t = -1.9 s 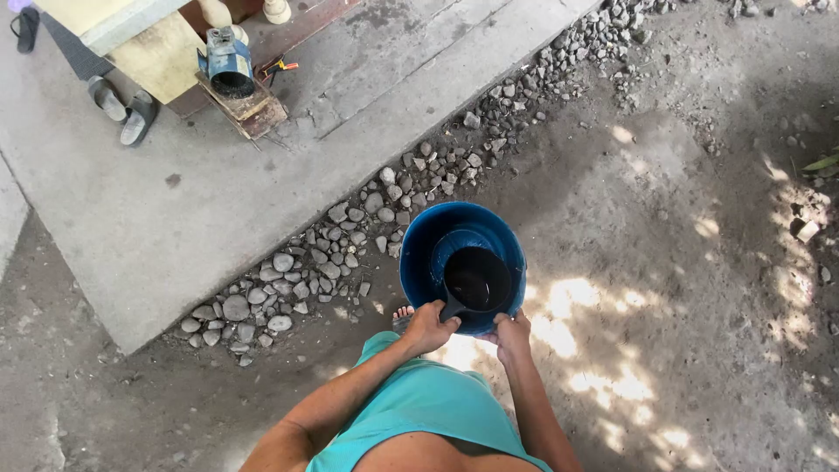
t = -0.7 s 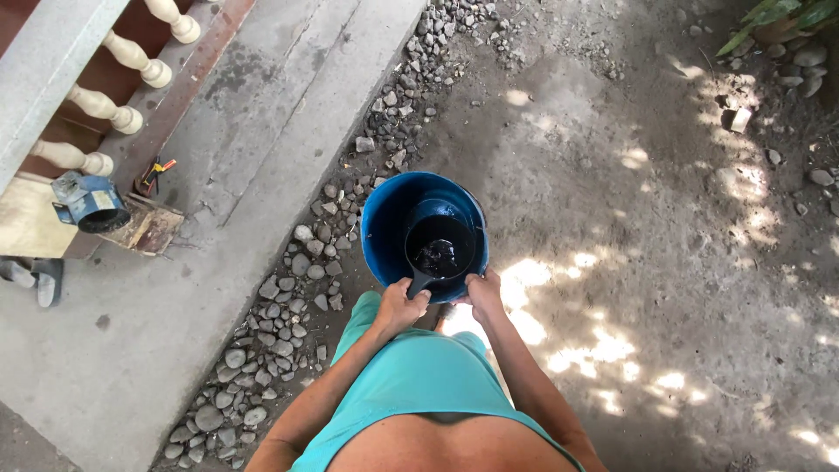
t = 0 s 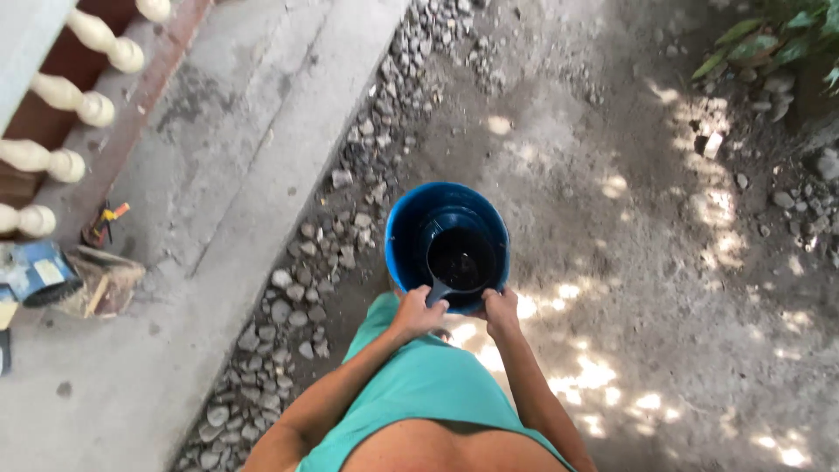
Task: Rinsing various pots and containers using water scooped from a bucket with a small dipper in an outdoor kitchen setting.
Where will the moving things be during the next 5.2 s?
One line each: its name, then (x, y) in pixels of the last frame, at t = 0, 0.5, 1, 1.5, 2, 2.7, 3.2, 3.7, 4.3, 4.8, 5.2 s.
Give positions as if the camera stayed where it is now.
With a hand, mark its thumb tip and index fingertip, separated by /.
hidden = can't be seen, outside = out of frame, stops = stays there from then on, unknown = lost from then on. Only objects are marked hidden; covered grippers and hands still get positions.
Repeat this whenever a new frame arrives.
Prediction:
blue plastic bucket: (447, 246) (448, 189) (486, 138) (526, 83) (527, 19) outside outside outside stops
black water dipper: (460, 261) (446, 196) (496, 141) (535, 89) (538, 19) outside outside outside outside stops
left hand: (444, 304)/(437, 299) (432, 241)/(423, 241) (486, 180)/(475, 183) (527, 129)/(518, 134) (523, 50)/(509, 58) (499, 5)/(483, 18) outside outside outside stops
right hand: (485, 293)/(484, 280) (484, 241)/(488, 226) (520, 189)/(520, 178) (562, 132)/(559, 121) (563, 64)/(562, 52) (529, 16)/(524, 18) outside outside stops

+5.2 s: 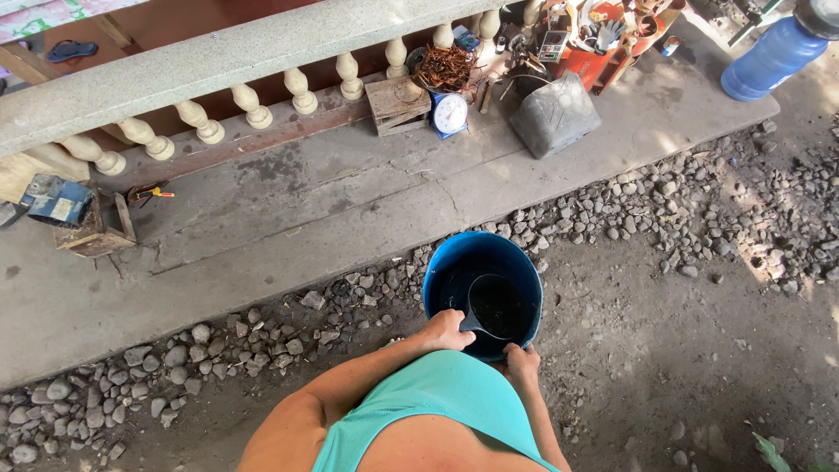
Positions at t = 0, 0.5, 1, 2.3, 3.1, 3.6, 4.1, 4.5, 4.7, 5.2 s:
blue plastic bucket: (482, 295) (482, 296) (482, 297) (514, 313) (531, 274) (524, 249) (521, 236) (526, 234) (531, 231) (559, 216)
black water dipper: (497, 307) (498, 308) (500, 311) (532, 333) (550, 283) (538, 252) (529, 238) (538, 245) (544, 243) (574, 216)
left hand: (472, 336)/(461, 324) (472, 336)/(462, 320) (474, 338)/(462, 326) (502, 359)/(489, 348) (520, 307)/(508, 298) (507, 273)/(497, 268) (502, 260)/(492, 254) (509, 262)/(499, 258) (515, 261)/(504, 257) (557, 243)/(545, 241)
right hand: (505, 346)/(511, 333) (506, 346)/(510, 333) (506, 347)/(510, 335) (535, 369)/(539, 355) (545, 328)/(550, 318) (536, 299)/(541, 292) (532, 284)/(537, 279) (536, 284)/(541, 278) (544, 280)/(549, 272) (584, 260)/(583, 251)

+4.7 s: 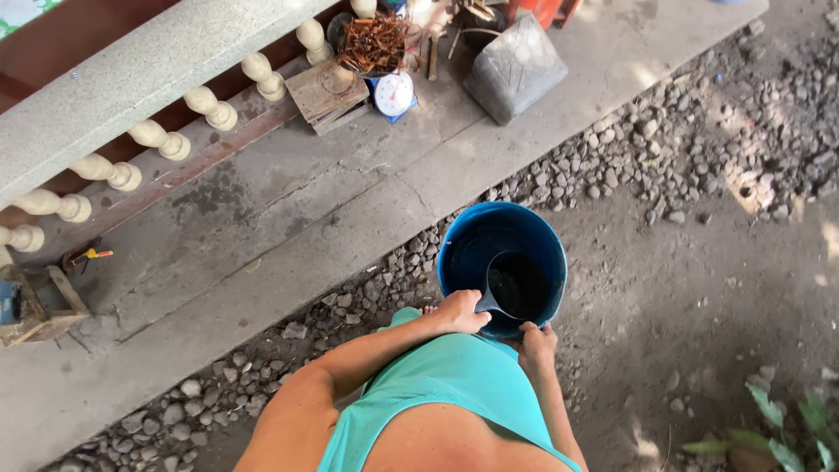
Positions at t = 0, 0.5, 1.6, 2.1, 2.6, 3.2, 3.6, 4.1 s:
blue plastic bucket: (501, 269) (530, 241) (545, 215) (537, 214) (537, 213) (542, 221) (585, 216) (666, 227)
black water dipper: (516, 286) (546, 244) (558, 221) (550, 220) (547, 219) (555, 225) (604, 221) (684, 244)
left hand: (487, 315)/(475, 306) (531, 281)/(518, 277) (541, 256)/(525, 246) (532, 253)/(518, 246) (530, 251)/(515, 246) (531, 253)/(520, 249) (579, 249)/(564, 243) (655, 267)/(637, 259)
right hand: (523, 324)/(527, 309) (563, 286)/(562, 272) (573, 261)/(574, 247) (562, 262)/(563, 249) (564, 260)/(565, 251) (567, 271)/(568, 264) (604, 267)/(605, 258) (673, 284)/(676, 271)

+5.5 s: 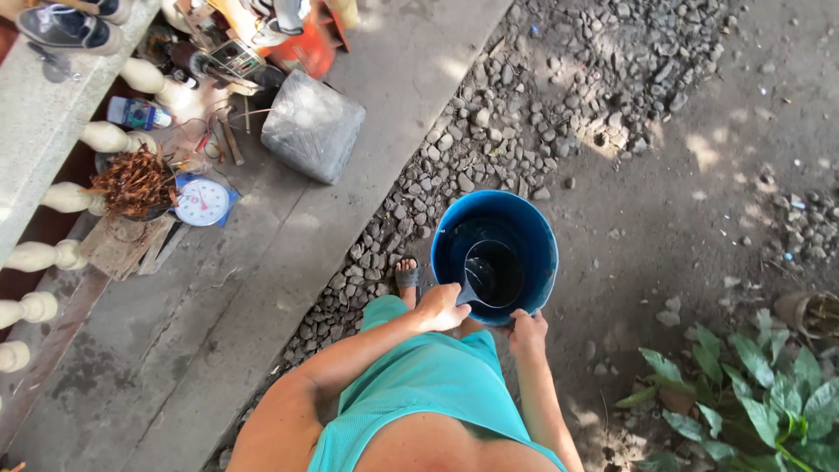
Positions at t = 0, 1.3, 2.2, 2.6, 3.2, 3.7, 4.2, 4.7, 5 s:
blue plastic bucket: (494, 257) (598, 255) (569, 135) (571, 115) (590, 85) (601, 81) (582, 57) outside outside
black water dipper: (493, 274) (591, 275) (560, 164) (572, 134) (599, 98) (601, 98) (585, 84) (514, 4) outside
left hand: (470, 305)/(456, 297) (564, 306)/(548, 297) (540, 203)/(524, 199) (556, 170)/(540, 170) (588, 138)/(569, 139) (593, 136)/(575, 137) (573, 121)/(556, 125) (509, 37)/(493, 42) outside
right hand: (514, 311)/(516, 299) (601, 311)/(604, 296) (589, 206)/(588, 194) (589, 174)/(592, 163) (612, 139)/(610, 121) (613, 138)/(609, 128) (602, 126)/(598, 119) (550, 42)/(549, 39) outside

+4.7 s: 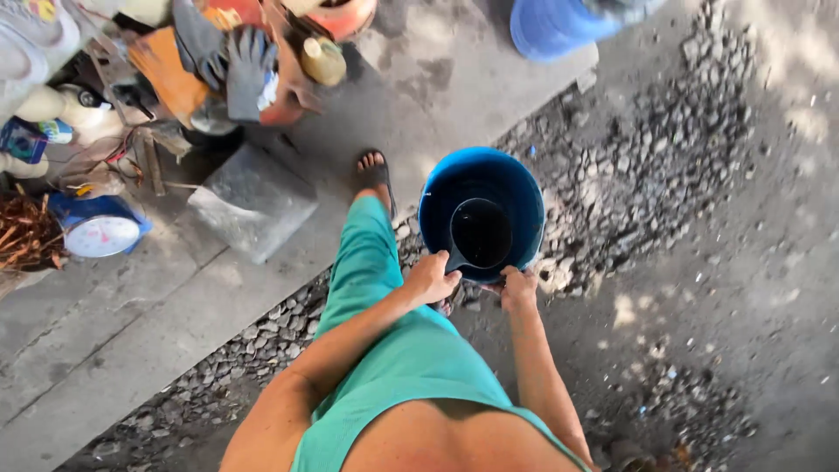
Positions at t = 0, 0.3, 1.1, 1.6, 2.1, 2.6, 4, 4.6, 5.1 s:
blue plastic bucket: (481, 214) (461, 87) outside (497, 23) outside stops
black water dipper: (480, 235) (451, 129) (470, 4) (481, 7) (505, 2) outside outside outside outside
left hand: (459, 273)/(444, 262) (431, 178)/(417, 170) (466, 55)/(456, 52) (475, 55)/(461, 45) (497, 51)/(477, 49) (555, 12)/outside outside outside outside
right hand: (504, 269)/(508, 255) (488, 184)/(490, 177) (502, 77)/(500, 70) (544, 81)/(533, 80) (548, 43)/(527, 58) outside/(542, 5) outside outside outside

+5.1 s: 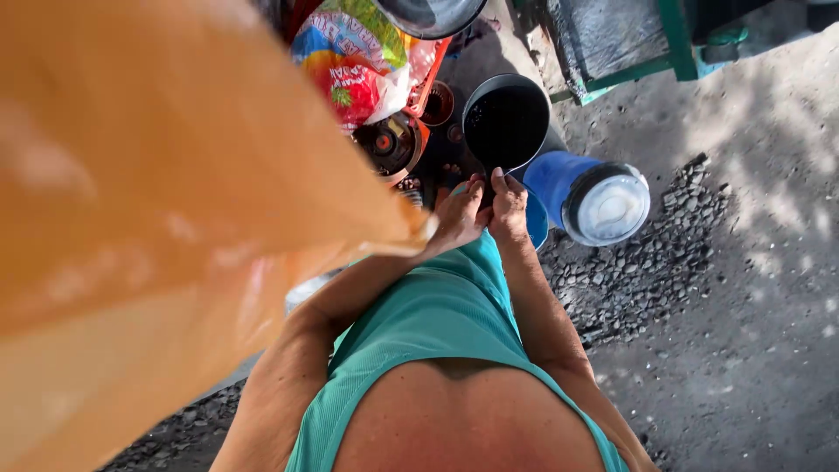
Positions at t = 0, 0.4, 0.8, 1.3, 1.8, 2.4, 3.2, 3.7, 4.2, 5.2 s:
black water dipper: (505, 125) (509, 119) (536, 135) (521, 88) (533, 13) outside outside outside stops
round black basin: (430, 13) (430, 13) (430, 13) (430, 13) (430, 13) (430, 13) (426, 14) outside hidden hidden
left hand: (488, 210)/(482, 181) (488, 202)/(482, 169) (500, 211)/(499, 190) (503, 174)/(501, 153) (541, 78)/(534, 78) (458, 66)/(462, 64) (450, 66)/(440, 58) outside outside (469, 10)/(459, 23)
right hand: (499, 168)/(483, 177) (502, 153)/(487, 164) (517, 175)/(503, 181) (515, 131)/(505, 142) (539, 58)/(532, 74) (533, 14)/(524, 27) (554, 16)/(547, 29) (566, 23)/(557, 38) (574, 13)/(566, 28) (570, 22)/(561, 34)

